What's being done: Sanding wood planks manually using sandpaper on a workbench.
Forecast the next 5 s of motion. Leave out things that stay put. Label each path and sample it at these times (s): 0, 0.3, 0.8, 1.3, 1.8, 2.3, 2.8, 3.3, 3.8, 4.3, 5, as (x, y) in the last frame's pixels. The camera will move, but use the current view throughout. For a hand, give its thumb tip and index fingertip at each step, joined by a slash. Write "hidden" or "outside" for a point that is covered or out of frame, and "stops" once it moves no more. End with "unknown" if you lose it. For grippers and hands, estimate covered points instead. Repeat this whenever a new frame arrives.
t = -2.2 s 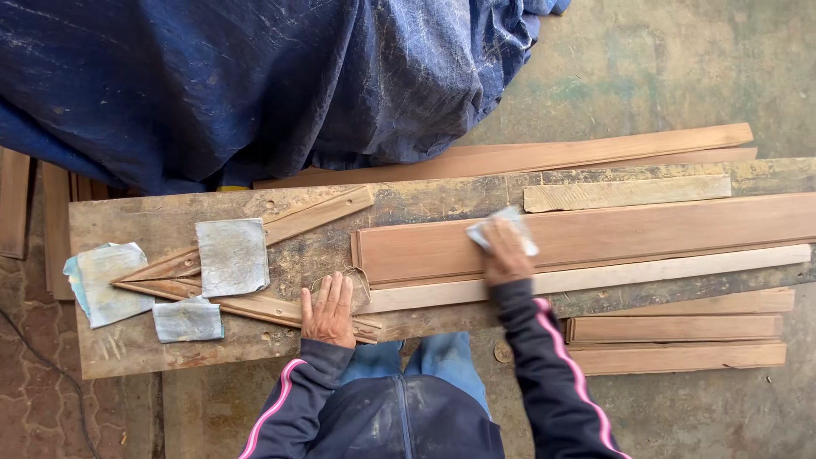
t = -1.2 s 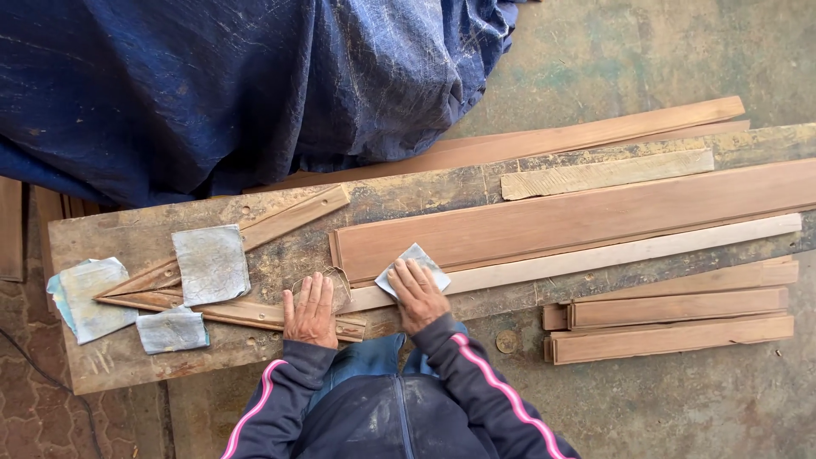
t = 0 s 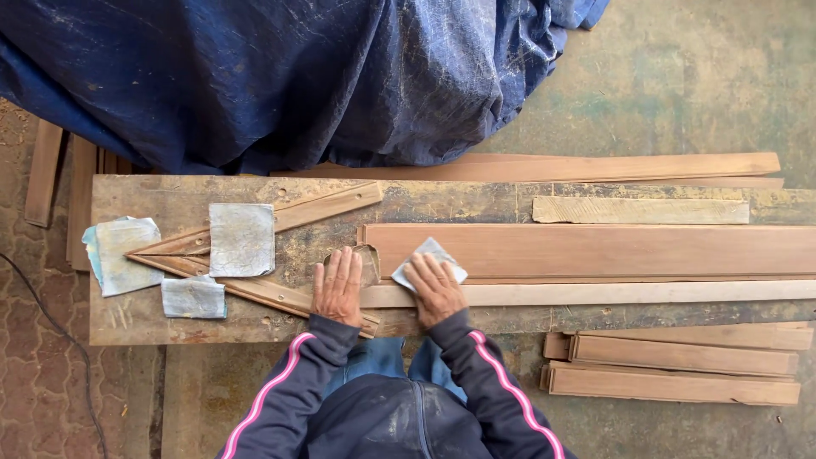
folded pale blue-white sandpaper: (428, 266) (613, 264) (626, 262) (625, 260) (639, 253) (525, 256) (406, 270) (419, 273) (495, 271) (538, 270) (485, 257)
worn brown sandpaper pad: (357, 268) (487, 256) (475, 240) (383, 230) (418, 238) (372, 245) stops
left hand: (348, 286)/(355, 255) (501, 298)/(486, 242) (517, 289)/(481, 228) (446, 250)/(392, 216) (461, 267)/(423, 224) (388, 268)/(374, 233) (375, 261)/(375, 231) (369, 260)/(373, 233) (366, 258)/(372, 235) (366, 259)/(373, 236) (373, 260)/(371, 232)
right hand: (417, 289)/(408, 264) (591, 268)/(600, 252) (606, 265)/(613, 249) (604, 266)/(613, 248) (616, 264)/(622, 246) (519, 282)/(505, 258) (387, 291)/(384, 265) (400, 280)/(407, 254) (476, 265)/(490, 250) (512, 257)/(525, 245) (468, 272)/(467, 248)

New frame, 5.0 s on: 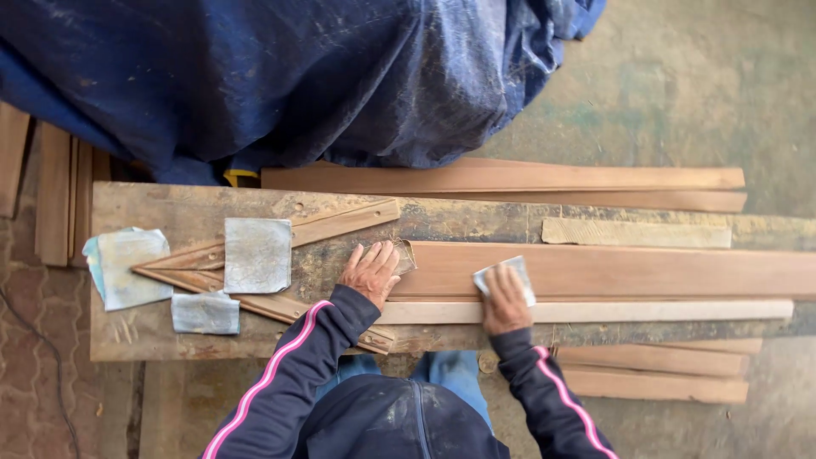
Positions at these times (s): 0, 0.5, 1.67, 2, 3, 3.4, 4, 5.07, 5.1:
folded pale blue-white sandpaper: (505, 280) (554, 269) (430, 272) (423, 271) (474, 272) (416, 273) (415, 255) (450, 261) (431, 256)
worn brown sandpaper pad: (394, 259) (438, 316) (541, 302) (542, 297) (541, 303) (538, 310) (379, 286) stops
left hand: (395, 280)/(394, 252) (455, 327)/(437, 311) (550, 311)/(536, 290) (553, 309)/(541, 288) (551, 312)/(536, 292) (550, 316)/(537, 298) (403, 288)/(379, 279) (396, 293)/(378, 281) (396, 294)/(378, 281)
right hand: (487, 293)/(488, 271) (558, 289)/(538, 278) (441, 292)/(417, 290) (429, 294)/(406, 290) (480, 296)/(458, 290) (428, 295)/(401, 294) (418, 286)/(398, 273) (456, 282)/(431, 274) (440, 276)/(412, 271)

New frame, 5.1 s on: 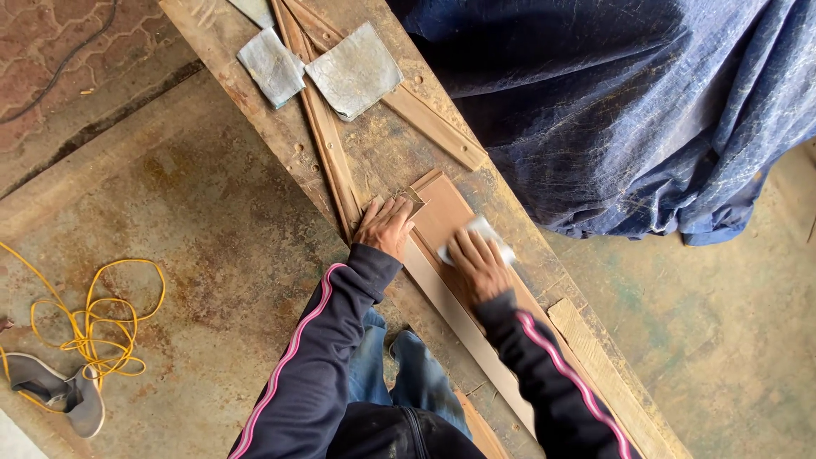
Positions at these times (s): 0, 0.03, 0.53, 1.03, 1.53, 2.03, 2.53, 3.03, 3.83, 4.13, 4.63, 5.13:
folded pale blue-white sandpaper: (476, 245) (467, 226) (493, 259) (518, 303) (510, 287) (480, 299) (491, 331) outside outside outside (514, 310) (511, 297)
worn brown sandpaper pad: (400, 208) (400, 208) (397, 208) (401, 213) (405, 215) (405, 218) (409, 221) (537, 382) (488, 283) (464, 268) (442, 241) (428, 225)
left hand: (410, 223)/(407, 201) (410, 223)/(406, 202) (402, 221)/(403, 201) (408, 231)/(406, 206) (411, 236)/(411, 211) (410, 243)/(411, 215) (412, 244)/(413, 215) (533, 421)/(548, 382) (517, 330)/(499, 275) (481, 301)/(463, 256) (460, 274)/(449, 233) (451, 265)/(435, 218)
right hand: (461, 266)/(452, 238) (455, 248)/(442, 220) (468, 278)/(468, 250) (496, 310)/(502, 285) (494, 304)/(499, 273) (456, 304)/(470, 279) (465, 330)/(482, 312) (601, 456)/(617, 445) outside/(624, 449) (605, 456)/(619, 443) (494, 329)/(493, 302) (490, 313)/(490, 288)

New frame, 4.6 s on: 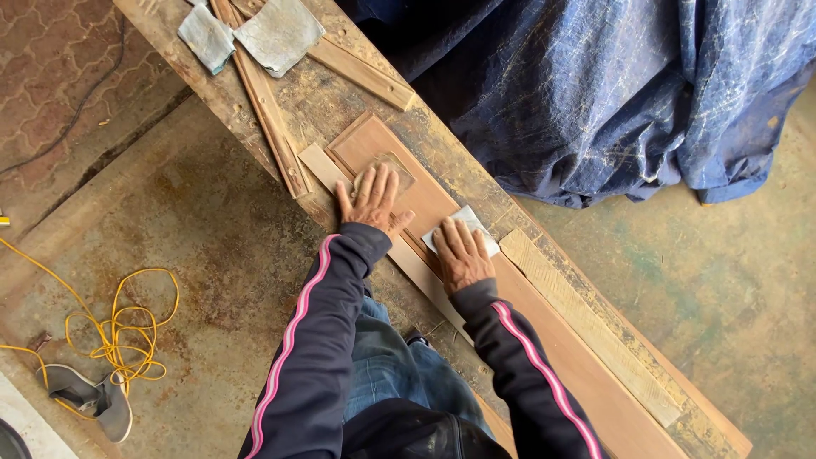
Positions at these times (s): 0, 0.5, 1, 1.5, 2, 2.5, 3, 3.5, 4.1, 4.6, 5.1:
folded pale blue-white sandpaper: (460, 236) (454, 221) (433, 226) (453, 252) (477, 274) (499, 267) (458, 210) (373, 126) (376, 138) (521, 305) (554, 356)
worn brown sandpaper pad: (384, 177) (367, 162) (367, 158) (368, 161) (370, 160) (370, 162) (365, 169) (366, 214) (363, 224) (354, 164) (360, 158)
left hand: (406, 209)/(389, 168) (396, 200)/(374, 155) (399, 205)/(375, 155) (400, 205)/(377, 155) (398, 205)/(378, 156) (392, 203)/(378, 157) (380, 209)/(374, 166) (384, 259)/(373, 212) (370, 257)/(375, 226) (339, 189)/(354, 165) (354, 188)/(364, 155)
right hand: (443, 258)/(438, 230) (435, 240)/(431, 213) (438, 258)/(410, 226) (453, 274)/(430, 245) (471, 297)/(457, 268) (484, 292)/(482, 260) (450, 237)/(437, 207) (363, 148)/(354, 118) (358, 161)/(360, 130) (502, 295)/(526, 285) (537, 345)/(560, 339)

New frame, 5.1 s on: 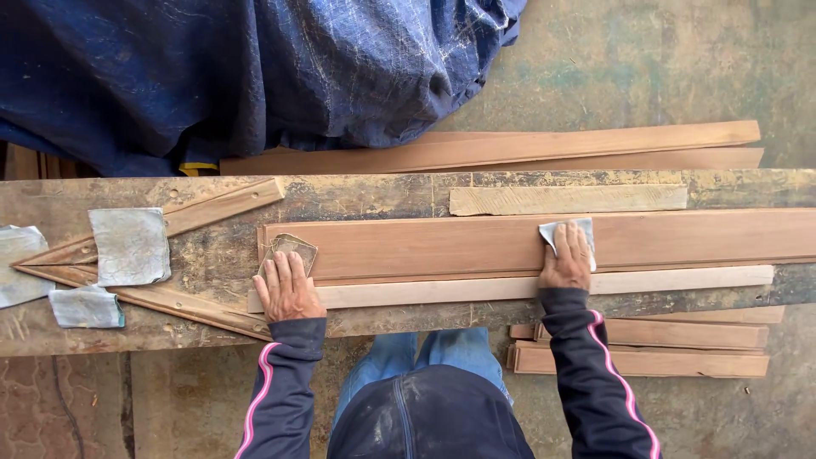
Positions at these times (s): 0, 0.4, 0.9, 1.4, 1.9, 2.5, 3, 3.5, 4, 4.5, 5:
folded pale blue-white sandpaper: (567, 241) (422, 272) (415, 275) (643, 248) (639, 241) stops
worn brown sandpaper pad: (291, 256) (291, 258) (290, 260) (494, 256) (308, 243) (325, 253) (298, 243) (468, 241) (457, 228) (287, 257) (328, 258)
left hand: (310, 279)/(290, 252) (309, 280)/(291, 255) (314, 283)/(290, 256) (531, 310)/(503, 251) (373, 247)/(308, 234) (397, 261)/(327, 245) (360, 254)/(295, 235) (511, 282)/(464, 232) (513, 268)/(457, 221) (364, 257)/(286, 251) (392, 276)/(329, 251)
right hand: (549, 245)/(560, 225) (413, 296)/(402, 268) (402, 304)/(394, 272) (619, 251)/(633, 233) stops

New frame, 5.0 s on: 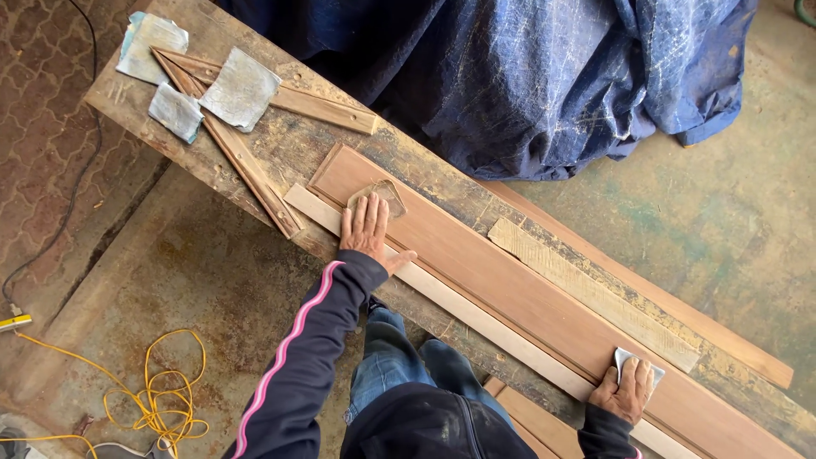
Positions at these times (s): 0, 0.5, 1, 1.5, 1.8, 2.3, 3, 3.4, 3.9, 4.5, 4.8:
folded pale blue-white sandpaper: (637, 371) (638, 373) (443, 257) (456, 248) (449, 245) (454, 254) (437, 232) (495, 272) (494, 282) (488, 272) (416, 228)
worn brown sandpaper pad: (376, 203) (424, 228) (345, 182) stops
left hand: (413, 253)/(381, 197) (450, 279)/(430, 222) (379, 227)/(350, 178) (384, 229)/(352, 175) (385, 228)/(352, 174) (384, 228)/(353, 174) (382, 232)/(352, 176) (383, 233)/(353, 177) (383, 231)/(352, 175) (385, 231)/(353, 175) (375, 221)/(352, 179)
right hand: (612, 371)/(630, 362) (605, 368)/(625, 358) (434, 277)/(422, 251) (455, 269)/(435, 247) (454, 264)/(427, 242) (457, 268)/(432, 251) (441, 250)/(417, 230) (493, 290)/(474, 268) (485, 298)/(471, 275) (481, 292)/(469, 267) (410, 248)/(393, 224)

